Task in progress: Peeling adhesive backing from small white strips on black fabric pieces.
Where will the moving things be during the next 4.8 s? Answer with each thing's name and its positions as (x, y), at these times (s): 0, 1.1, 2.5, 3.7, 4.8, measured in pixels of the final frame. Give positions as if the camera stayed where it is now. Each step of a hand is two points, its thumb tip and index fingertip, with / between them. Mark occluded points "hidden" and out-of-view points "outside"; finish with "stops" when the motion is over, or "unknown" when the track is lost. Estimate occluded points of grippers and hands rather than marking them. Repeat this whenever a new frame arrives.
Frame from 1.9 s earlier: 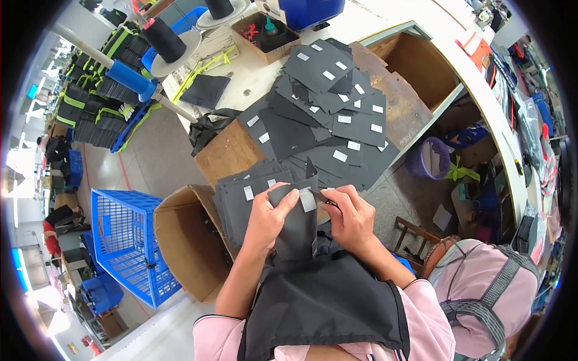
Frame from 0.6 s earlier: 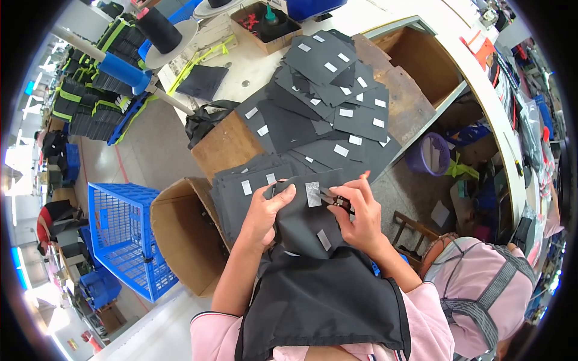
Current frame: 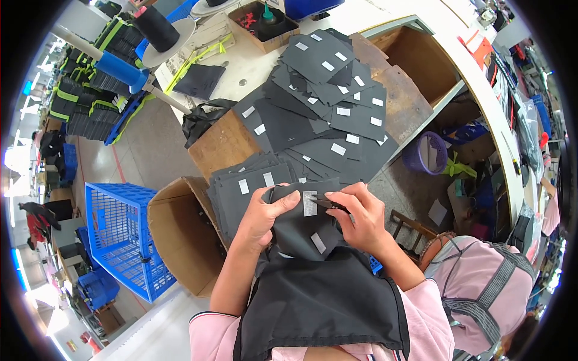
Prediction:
thread snips with orange cord: (332, 205) (357, 189) (323, 194) (316, 159) (329, 197)
black fabric piece with white strips: (305, 217) (294, 186) (282, 211) (292, 191) (300, 218)
left hand: (298, 193)/(298, 190) (272, 172)/(268, 162) (299, 190)/(288, 168) (284, 182)/(286, 172) (302, 203)/(299, 195)
right hand: (331, 209)/(333, 195) (348, 193)/(357, 173) (324, 200)/(325, 182) (311, 169)/(298, 159) (328, 202)/(328, 189)

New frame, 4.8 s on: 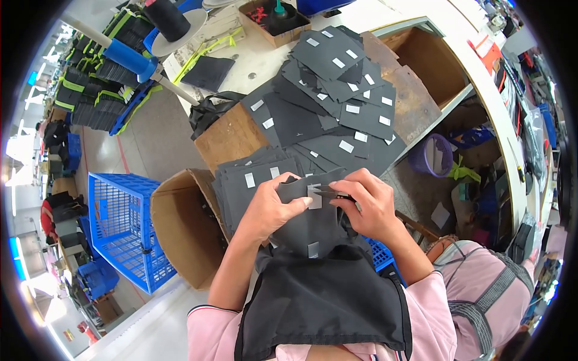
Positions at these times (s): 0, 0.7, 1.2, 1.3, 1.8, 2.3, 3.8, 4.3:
thread snips with orange cord: (336, 194) (366, 157) (338, 160) (345, 131) (331, 82) hidden (348, 195) (347, 197)
black fabric piece with white strips: (309, 213) (272, 178) (268, 184) (257, 185) stops
black fabric piece with white strips: (327, 51) (327, 51) (327, 51) (327, 51) (327, 51) (327, 51) (310, 201) (308, 214)
left hand: (309, 199)/(306, 191) (248, 180)/(238, 165) (245, 181)/(217, 159) (243, 169)/(219, 145) (290, 191)/(283, 167) (290, 191)/(284, 168) (307, 185)/(291, 176) (315, 195)/(304, 166)
right hand: (335, 198)/(336, 186) (356, 162)/(364, 151) (336, 164)/(344, 144) (342, 136)/(347, 125) (332, 75)/(341, 80) (315, 83)/(319, 73) (341, 198)/(347, 182) (344, 202)/(349, 189)

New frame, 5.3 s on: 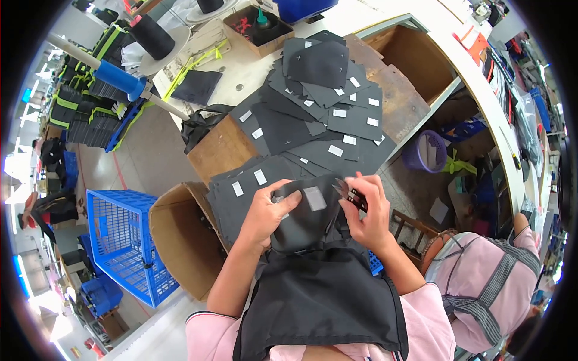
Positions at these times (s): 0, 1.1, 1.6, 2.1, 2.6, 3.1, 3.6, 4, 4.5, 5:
thread snips with orange cord: (350, 195) (335, 196) (336, 199) (337, 202) (334, 205) (358, 184) (352, 168) (342, 189) (340, 190) (343, 185)
black fabric piece with white strips: (304, 213) (307, 209) (306, 214) (306, 213) (307, 214) (293, 174) (296, 177) (294, 218) (292, 219) (316, 211)
left hand: (303, 195)/(304, 191) (303, 206)/(311, 181) (304, 215)/(316, 190) (305, 211)/(316, 187) (306, 214)/(319, 187) (279, 174)/(270, 150) (259, 192)/(207, 158) (297, 194)/(296, 185) (295, 200)/(294, 194) (304, 199)/(304, 192)
right hand: (342, 200)/(349, 178) (340, 204)/(337, 190) (342, 206)/(339, 194) (347, 211)/(344, 197) (344, 208)/(340, 194) (351, 197)/(352, 177) (332, 173)/(334, 173) (330, 196)/(335, 175) (332, 198)/(340, 168) (327, 193)/(334, 189)

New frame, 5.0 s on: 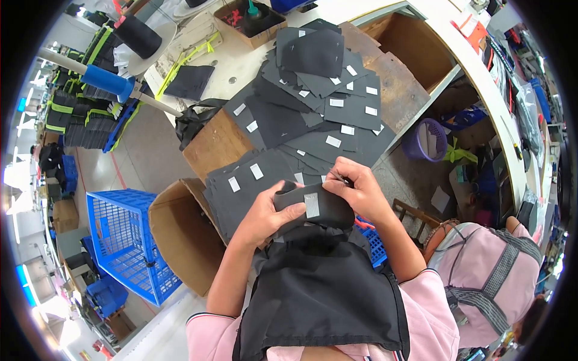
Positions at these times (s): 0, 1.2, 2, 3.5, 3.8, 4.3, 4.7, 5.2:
thread snips with orange cord: (342, 179) (333, 85) (352, 139) (305, 198) (314, 203) (330, 184) (341, 166) (320, 192)
black fabric piece with white strips: (313, 208) (226, 189) stops
black fabric piece with white strips: (312, 51) (312, 51) (304, 163) (280, 209) (279, 212) (283, 213) (278, 217) (274, 204)
left hand: (301, 195)/(301, 187) (234, 198)/(199, 174) (266, 141)/(276, 131) (279, 191)/(284, 192) (285, 200)/(287, 186) (281, 200)/(288, 187) (290, 199)/(287, 185) (288, 193)/(283, 185)
right hand: (326, 187)/(332, 183) (328, 88)/(337, 74) (344, 150)/(335, 145) (309, 203)/(309, 192) (314, 208)/(317, 196) (327, 191)/(331, 177) (323, 179)/(315, 156) (318, 197)/(318, 181)

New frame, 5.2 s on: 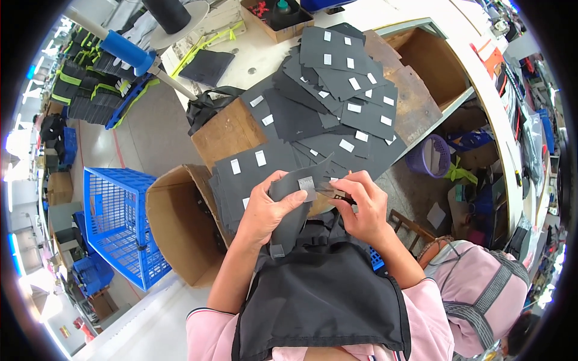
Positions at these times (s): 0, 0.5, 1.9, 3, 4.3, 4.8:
thread snips with orange cord: (336, 193) (340, 176) (327, 196) (357, 192) (337, 184) (348, 188)
black fabric piece with white strips: (294, 200) (285, 192) (294, 212) (310, 200) (285, 173) (293, 169)
left hand: (306, 190)/(299, 182) (283, 175)/(277, 165) (300, 193)/(300, 186) (293, 183)/(290, 176) (244, 158)/(253, 156) (285, 197)/(278, 176)
right hand: (332, 198)/(336, 183) (334, 184)/(338, 167) (329, 205)/(331, 191) (343, 193)/(352, 176) (322, 191)/(329, 201) (330, 189)/(335, 198)

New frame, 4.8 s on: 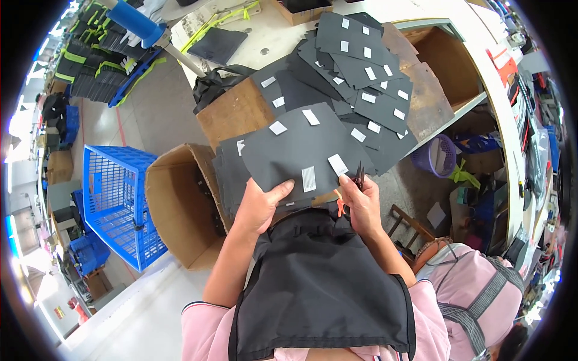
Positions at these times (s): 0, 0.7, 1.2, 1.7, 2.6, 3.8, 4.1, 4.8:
thread snips with orange cord: (359, 178) (336, 201) (333, 199) (350, 166) (330, 205) (374, 93) (374, 69) (383, 59)
black fabric piece with white strips: (303, 153) (265, 171) (268, 169) (278, 167) (286, 169) (264, 166) stops
left hand: (294, 182)/(287, 160) (308, 176)/(294, 165) (311, 178)/(298, 166) (295, 186)/(288, 166) (296, 166)/(285, 145) (242, 211)/(240, 214) (225, 185)/(221, 181) (314, 94)/(309, 90)
right hand: (341, 178)/(345, 188) (333, 204)/(340, 190) (332, 204)/(338, 190) (346, 171)/(344, 157) (326, 213)/(330, 196) (374, 81)/(380, 88) (371, 66)/(384, 64) (368, 56)/(376, 57)

